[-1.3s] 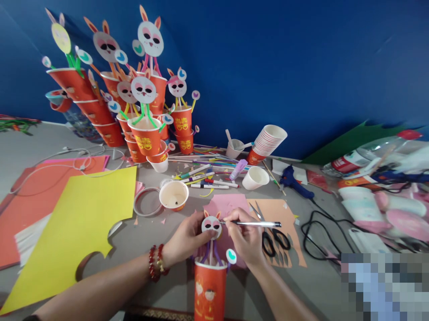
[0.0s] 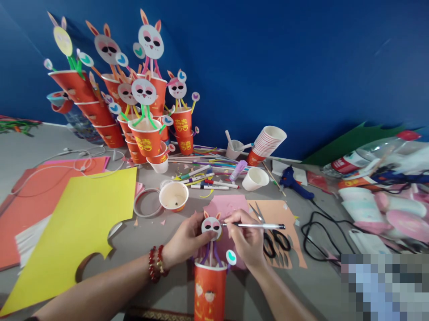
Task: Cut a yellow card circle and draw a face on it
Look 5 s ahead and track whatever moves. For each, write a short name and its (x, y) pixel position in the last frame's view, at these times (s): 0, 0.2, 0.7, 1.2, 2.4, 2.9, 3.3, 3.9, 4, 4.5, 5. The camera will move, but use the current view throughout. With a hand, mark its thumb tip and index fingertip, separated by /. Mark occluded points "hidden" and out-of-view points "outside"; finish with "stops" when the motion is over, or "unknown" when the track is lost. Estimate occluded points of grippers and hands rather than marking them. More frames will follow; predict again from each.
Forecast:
white pen with black tip: (255, 226) (249, 228) (247, 227) (250, 226) (250, 226) (265, 250) (268, 251) (272, 251) (272, 247) (275, 241) (255, 229)
red cup rabbit puppet with purple straws: (210, 277) (210, 278) (210, 278) (210, 278) (212, 277) (216, 277) (223, 278) (241, 227) (243, 224) (245, 214) (270, 100)
left hand: (219, 232)/(215, 226) (219, 232)/(216, 225) (219, 232)/(217, 224) (219, 232)/(216, 224) (218, 232)/(214, 223) (219, 231)/(210, 226) (225, 225)/(217, 217) (245, 256)/(240, 214) (247, 251)/(241, 210) (251, 235)/(241, 201) (273, 115)/(255, 103)
right hand: (230, 222)/(227, 230) (225, 223)/(221, 229) (223, 223)/(219, 227) (226, 222)/(223, 227) (233, 206)/(223, 201) (245, 248)/(235, 221) unknown

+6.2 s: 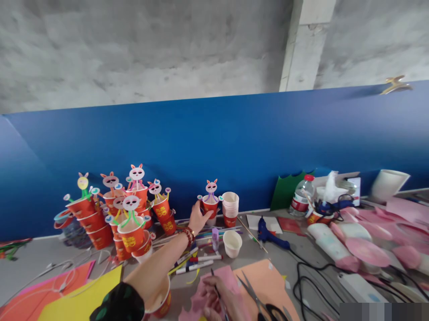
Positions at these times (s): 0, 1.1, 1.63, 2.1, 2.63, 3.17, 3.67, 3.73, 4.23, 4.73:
white pen with black tip: (221, 299) (228, 308) (230, 308) (228, 310) (226, 313) (228, 313) (228, 308) (229, 307) (226, 312) (226, 314)
left hand: (212, 211)/(206, 201) (201, 213)/(199, 211) (194, 294)/(196, 319) outside outside outside (68, 211)/(67, 204) (70, 210)/(68, 203) (82, 202)/(79, 196) (82, 204)/(79, 197)
right hand: (202, 309)/(200, 282) (211, 297)/(207, 282) (215, 292)/(211, 281) unknown

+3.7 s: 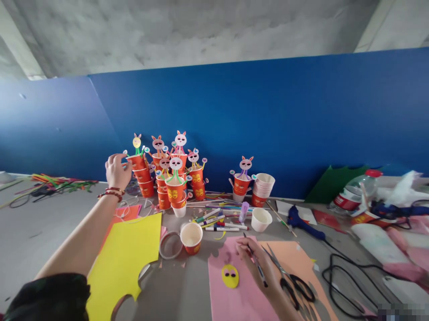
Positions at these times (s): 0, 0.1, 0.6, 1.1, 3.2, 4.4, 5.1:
left hand: (131, 160)/(129, 155) (131, 160)/(129, 155) (136, 158)/(134, 152) (136, 158)/(134, 153) (179, 138)/(177, 141) (158, 135)/(161, 136) (174, 222)/(175, 221)

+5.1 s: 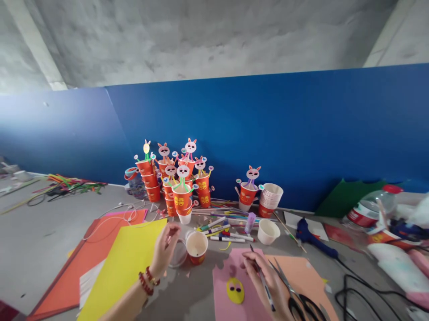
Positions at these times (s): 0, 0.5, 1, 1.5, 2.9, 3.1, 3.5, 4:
white pen with black tip: (264, 284) (264, 281) (263, 282) (253, 239) (192, 167) stops
left hand: (179, 231)/(180, 230) (173, 215)/(174, 215) (172, 207)/(172, 206) (161, 164)/(162, 162) (172, 182)/(178, 178) (172, 182)/(178, 180) (174, 182)/(179, 181) (176, 182)/(177, 187)
right hand: (246, 261)/(244, 261) (246, 261)/(244, 257) (247, 261)/(243, 258) (231, 218)/(228, 216) (189, 164)/(181, 159) stops

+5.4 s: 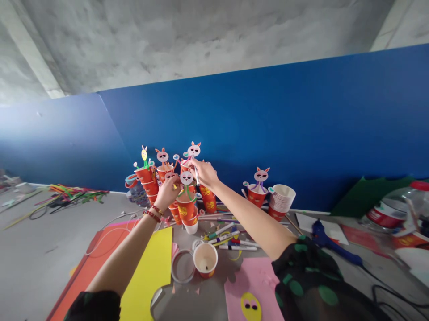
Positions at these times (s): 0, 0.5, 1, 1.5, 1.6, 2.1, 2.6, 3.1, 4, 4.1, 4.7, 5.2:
white pen with black tip: (196, 175) (201, 166) (290, 265) outside outside outside (314, 290) (308, 302) (299, 308) (298, 307) (303, 312) (259, 316)
red cup rabbit puppet with pink straws: (190, 167) (189, 156) (240, 231) outside outside outside outside outside outside outside outside outside
small white disc with green heart: (186, 154) (186, 142) (238, 205) (250, 267) (252, 270) (247, 272) (255, 285) (254, 298) (248, 303) (246, 301) (245, 293) hidden
left hand: (179, 186)/(182, 183) (178, 184)/(181, 183) (172, 218)/(176, 211) outside/(254, 268) outside/(254, 270) outside/(249, 275) outside/(260, 295) (249, 319)/(250, 292) (248, 300)/(243, 305) (244, 294)/(243, 301) (245, 295)/(242, 294) (236, 310)/(245, 301)
right hand: (192, 170)/(187, 169) (195, 158)/(190, 158) (253, 231)/(252, 231) (275, 313)/(267, 302) (284, 311)/(278, 298) (305, 294)/(313, 283) (280, 276)/(275, 264) (273, 286)/(270, 276) (267, 294)/(265, 283) (268, 293)/(266, 283) (276, 297)/(273, 290) (246, 298)/(234, 289)

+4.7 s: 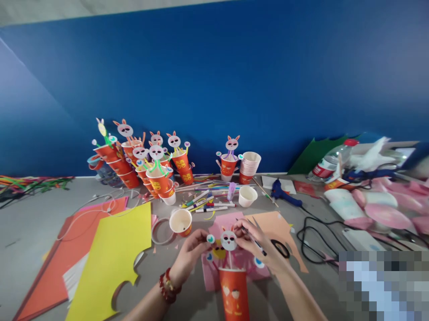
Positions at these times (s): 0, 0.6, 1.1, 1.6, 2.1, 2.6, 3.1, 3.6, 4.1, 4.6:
white pen with black tip: (255, 243) (221, 252) (204, 238) (180, 191) (158, 128) (147, 130) (148, 131) (148, 132) (150, 130) (170, 128)
small white disc with green heart: (210, 239) hidden hidden hidden hidden hidden hidden hidden (142, 133) (142, 133)
left hand: (212, 240)/(211, 240) (204, 252)/(212, 245) (187, 230)/(193, 231) (150, 183)/(156, 175) (133, 132)/(137, 128) (136, 135)/(141, 130) (136, 136)/(143, 129) (141, 133)/(142, 130) (142, 133)/(143, 129) (143, 133)/(143, 126)
right hand: (236, 237)/(235, 233) (212, 242)/(202, 238) (196, 224)/(190, 229) (161, 174)/(159, 180) (152, 126)/(148, 124) (140, 128)/(139, 129) (142, 129)/(140, 129) (143, 128)/(140, 128) (146, 124)/(142, 125) (158, 122)/(157, 127)

